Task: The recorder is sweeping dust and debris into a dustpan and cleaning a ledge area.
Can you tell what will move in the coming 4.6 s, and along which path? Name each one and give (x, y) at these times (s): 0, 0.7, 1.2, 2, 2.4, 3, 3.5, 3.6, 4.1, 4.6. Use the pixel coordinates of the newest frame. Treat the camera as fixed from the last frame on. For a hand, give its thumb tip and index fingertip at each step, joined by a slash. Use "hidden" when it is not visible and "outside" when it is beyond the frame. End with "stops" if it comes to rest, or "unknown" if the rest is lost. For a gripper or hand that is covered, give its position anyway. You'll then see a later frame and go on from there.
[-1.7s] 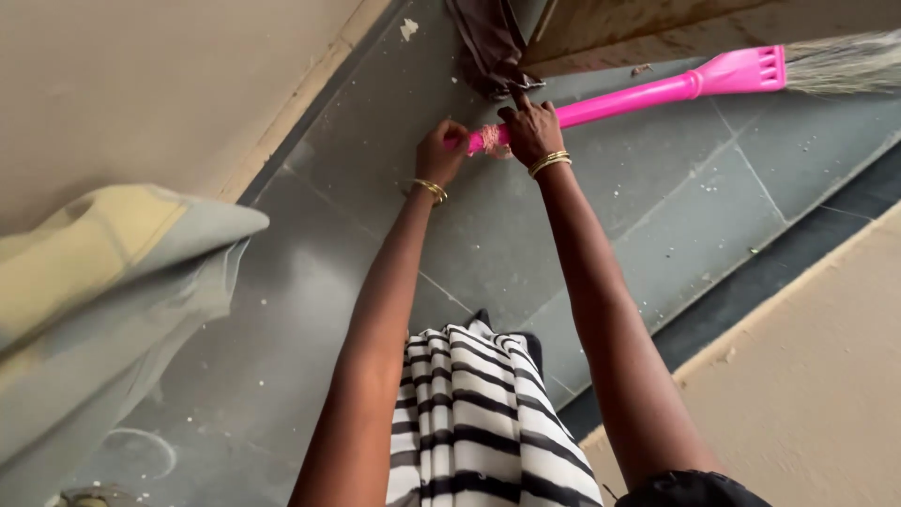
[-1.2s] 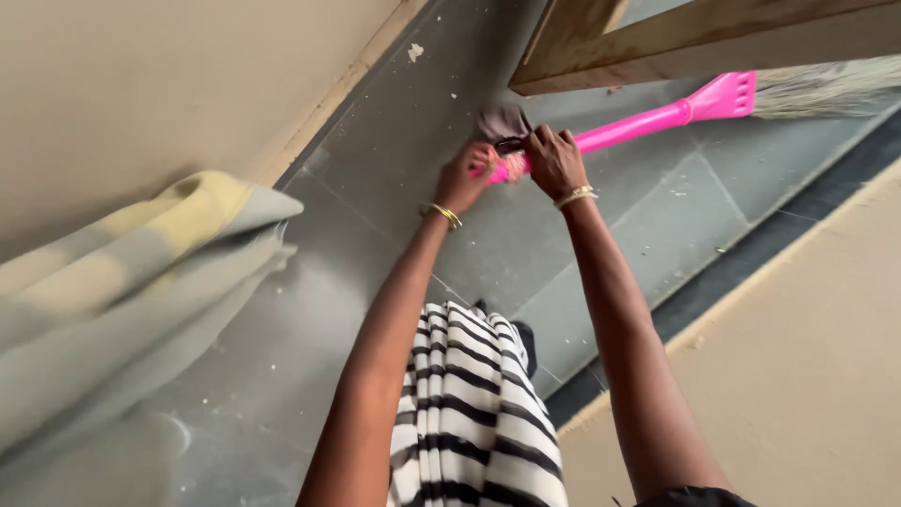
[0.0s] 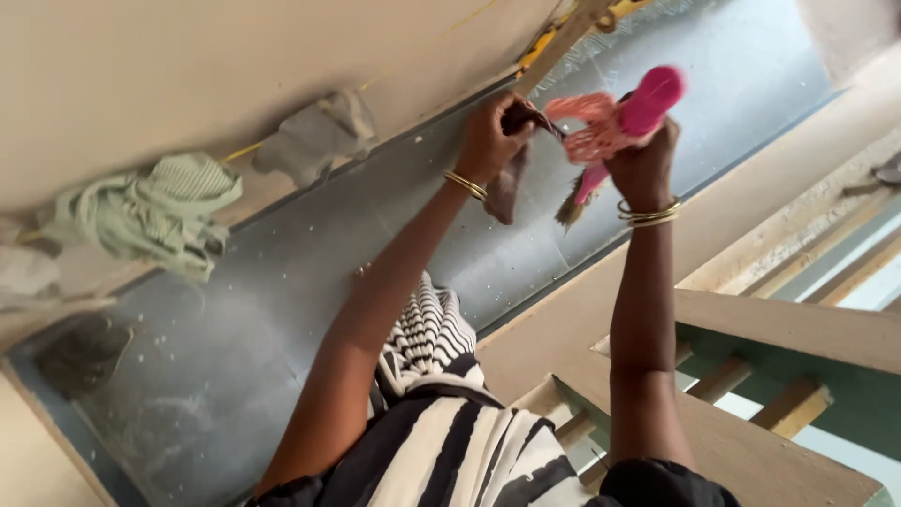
pink-handled grass broom: (597, 172) (423, 149) (285, 114) (309, 214) (401, 228) (460, 212) (417, 271) (448, 263) (442, 280) (514, 282)
dark brown cloth: (510, 172) (289, 146) (290, 161) (263, 152) stops
left hand: (531, 124)/(527, 112) (287, 127)/(276, 122) (283, 171)/(271, 148) (308, 224)/(289, 175) (457, 251)/(459, 229) (495, 314)/(507, 306) (450, 349)/(458, 333) (460, 351)/(471, 337) (496, 421)/(511, 413) (524, 350)/(538, 337)
right hand: (594, 131)/(617, 116) (432, 87)/(481, 26) (295, 87)/(313, 33) (294, 232)/(280, 195) (431, 246)/(431, 237) (473, 271)/(481, 254) (430, 305)/(430, 296) (455, 297)/(450, 294) (459, 339)/(459, 324) (512, 307)/(507, 302)

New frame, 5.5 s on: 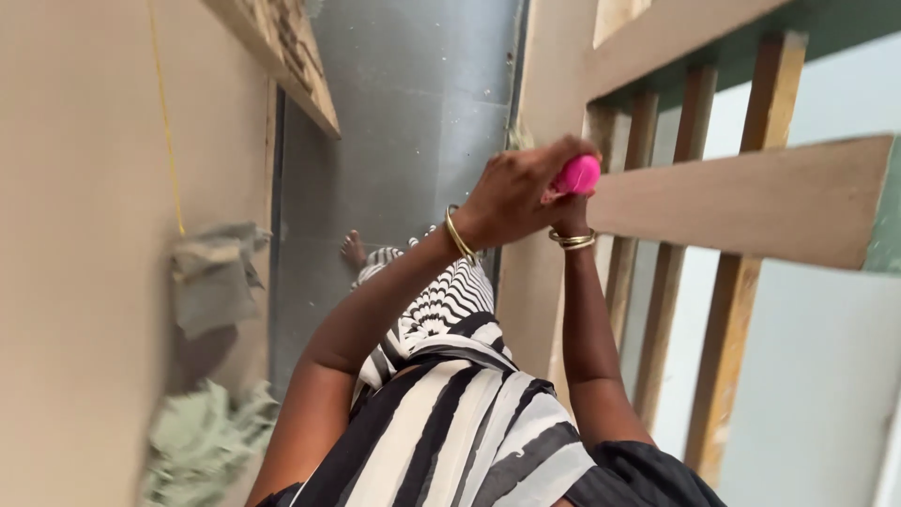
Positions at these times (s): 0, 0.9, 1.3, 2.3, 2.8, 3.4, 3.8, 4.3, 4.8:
pink-handled grass broom: (563, 169) (451, 121) (486, 15) outside outside outside outside outside outside
left hand: (589, 195)/(586, 154) (454, 168)/(469, 143) (504, 122)/(529, 104) (490, 12)/outside outside outside outside outside outside
right hand: (538, 174)/(550, 160) (438, 148)/(449, 138) (477, 80)/(490, 63) (486, 27)/(486, 29) outside outside outside outside outside

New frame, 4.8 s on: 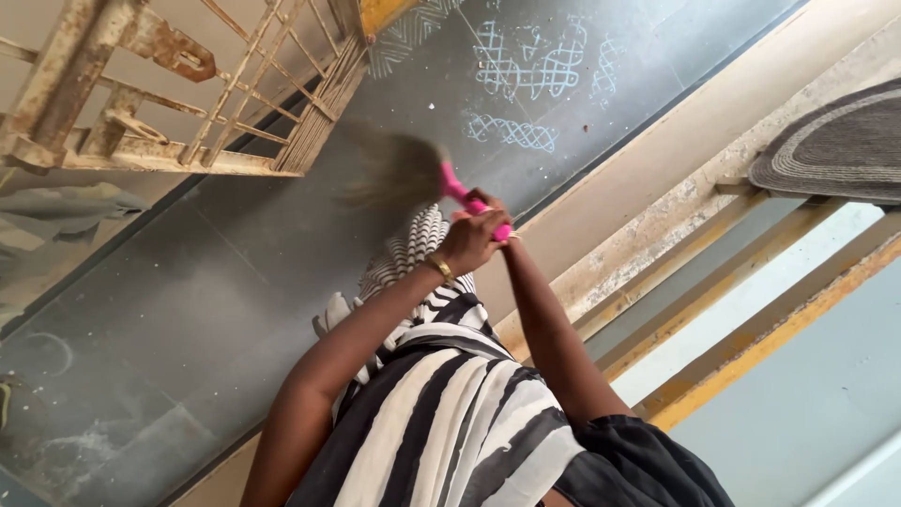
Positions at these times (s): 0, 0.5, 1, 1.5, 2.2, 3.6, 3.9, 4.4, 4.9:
pink-handled grass broom: (453, 186) (449, 156) (290, 280) (365, 200) (410, 174) (506, 123) (562, 77) (642, 10) (571, 142)
left hand: (505, 246)/(507, 221) (522, 282)/(534, 261) (412, 268)/(414, 256) (447, 270)/(460, 262) (504, 310)/(524, 301) (613, 218)/(618, 191) (595, 163)/(614, 140) (636, 158)/(668, 141) (601, 108)/(621, 90)
right hand: (462, 210)/(461, 198) (473, 201)/(482, 184) (366, 262)/(373, 255) (416, 227)/(420, 220) (471, 214)/(476, 199) (529, 190)/(533, 158) (557, 147)/(562, 124) (614, 99)/(633, 79) (529, 170)/(536, 169)

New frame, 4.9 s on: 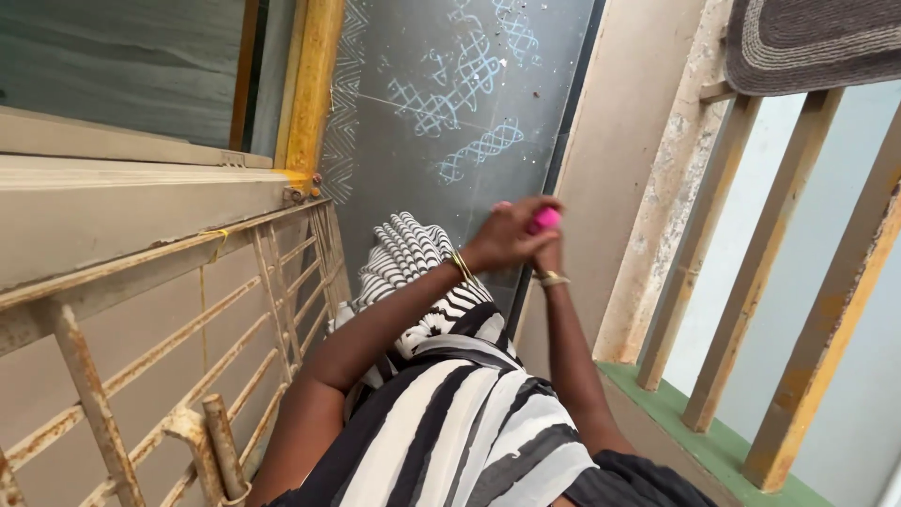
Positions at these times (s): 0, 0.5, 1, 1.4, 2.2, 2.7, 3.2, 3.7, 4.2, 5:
pink-handled grass broom: (541, 220) (447, 113) (571, 165) (553, 197) (616, 64) outside (534, 13) (429, 264) (396, 241) (418, 174)
left hand: (553, 235)/(559, 204) (464, 198)/(463, 181) (591, 289)/(605, 271) (581, 184)/(583, 164) (615, 152)/(626, 134) (562, 81)/(571, 61) (614, 116)/(623, 86) (573, 215)/(564, 187) (472, 193)/(458, 178) (502, 105)/(484, 90)
right hand: (518, 233)/(523, 225) (430, 150)/(435, 133) (548, 211)/(554, 204) (533, 203)/(535, 198) (575, 126)/(582, 111) (516, 42)/(506, 48) (530, 77)/(529, 47) (497, 244)/(485, 230) (479, 217)/(461, 201) (458, 143)/(439, 129)

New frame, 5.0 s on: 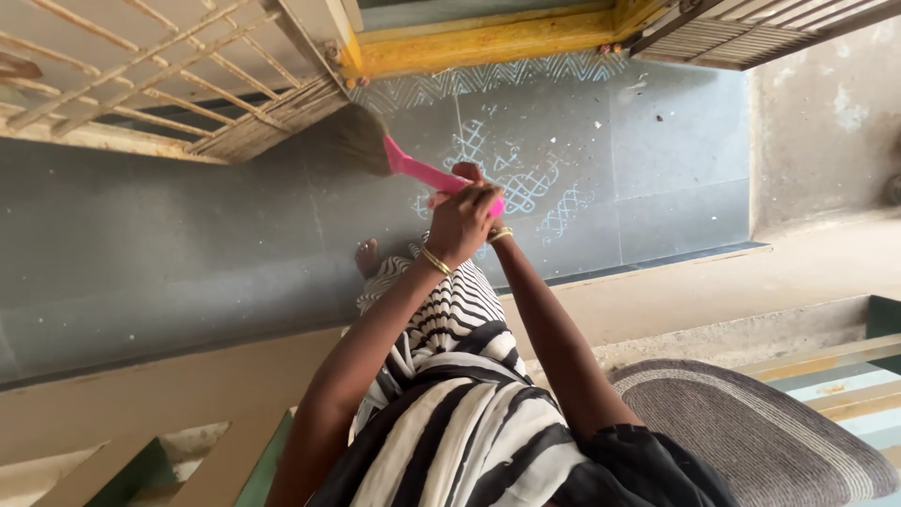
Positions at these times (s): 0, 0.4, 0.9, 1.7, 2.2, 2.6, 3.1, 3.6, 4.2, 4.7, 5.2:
pink-handled grass broom: (408, 165) (464, 154) (475, 90) (511, 43) (534, 45) (513, 61) (499, 93) (499, 93) (503, 120) (499, 118) (472, 103)
left hand: (496, 211)/(501, 189) (527, 173)/(534, 152) (564, 132)/(571, 114) (550, 116)/(548, 90) (560, 123)/(551, 100) (512, 141)/(504, 126) (482, 148)/(479, 121) (508, 128)/(510, 121) (500, 146)/(507, 133) (502, 146)/(506, 136) (478, 90)/(470, 73)
right hand: (452, 193)/(457, 172) (507, 183)/(526, 152) (546, 133)/(563, 110) (618, 99)/(636, 85) (642, 100)/(652, 87) (657, 108)/(667, 101) (667, 112)/(674, 111) (566, 150)/(582, 140) (512, 145)/(507, 145) (510, 152)/(513, 159) (470, 78)/(473, 78)

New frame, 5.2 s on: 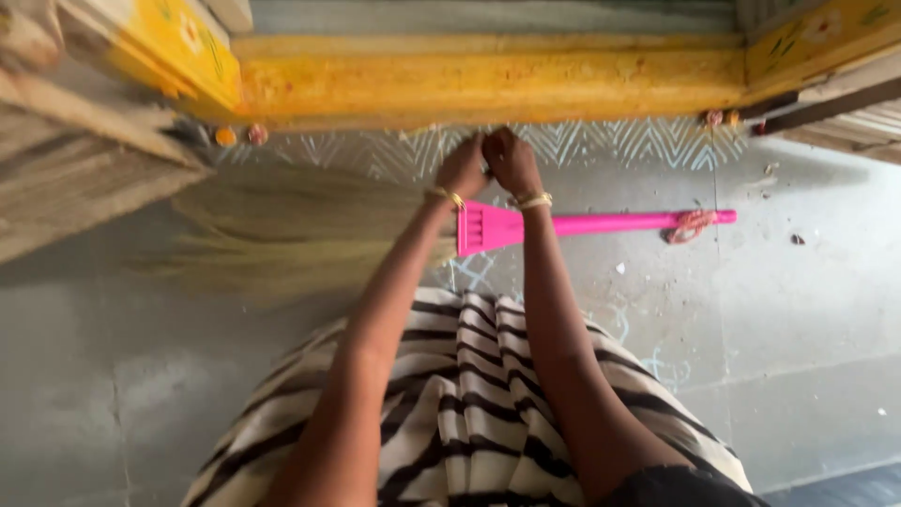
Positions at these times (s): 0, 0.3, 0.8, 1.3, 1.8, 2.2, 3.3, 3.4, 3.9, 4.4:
left hand: (496, 168)/(484, 135) (457, 83)/(462, 75) (450, 82)/(452, 82) (448, 86)/(449, 89) (446, 102)/(439, 105) (457, 96)/(447, 87) (465, 87)/(453, 94) (467, 91)/(454, 96) (468, 97)/(460, 104) (460, 121)/(440, 105)
right hand: (485, 146)/(490, 145) (537, 88)/(522, 72) (529, 78)/(520, 70) (507, 89)/(498, 88) (463, 134)/(463, 127) (467, 122)/(481, 76) (455, 139)/(462, 128) (454, 140)/(462, 126) (462, 132)/(471, 122) (463, 136)/(480, 98)

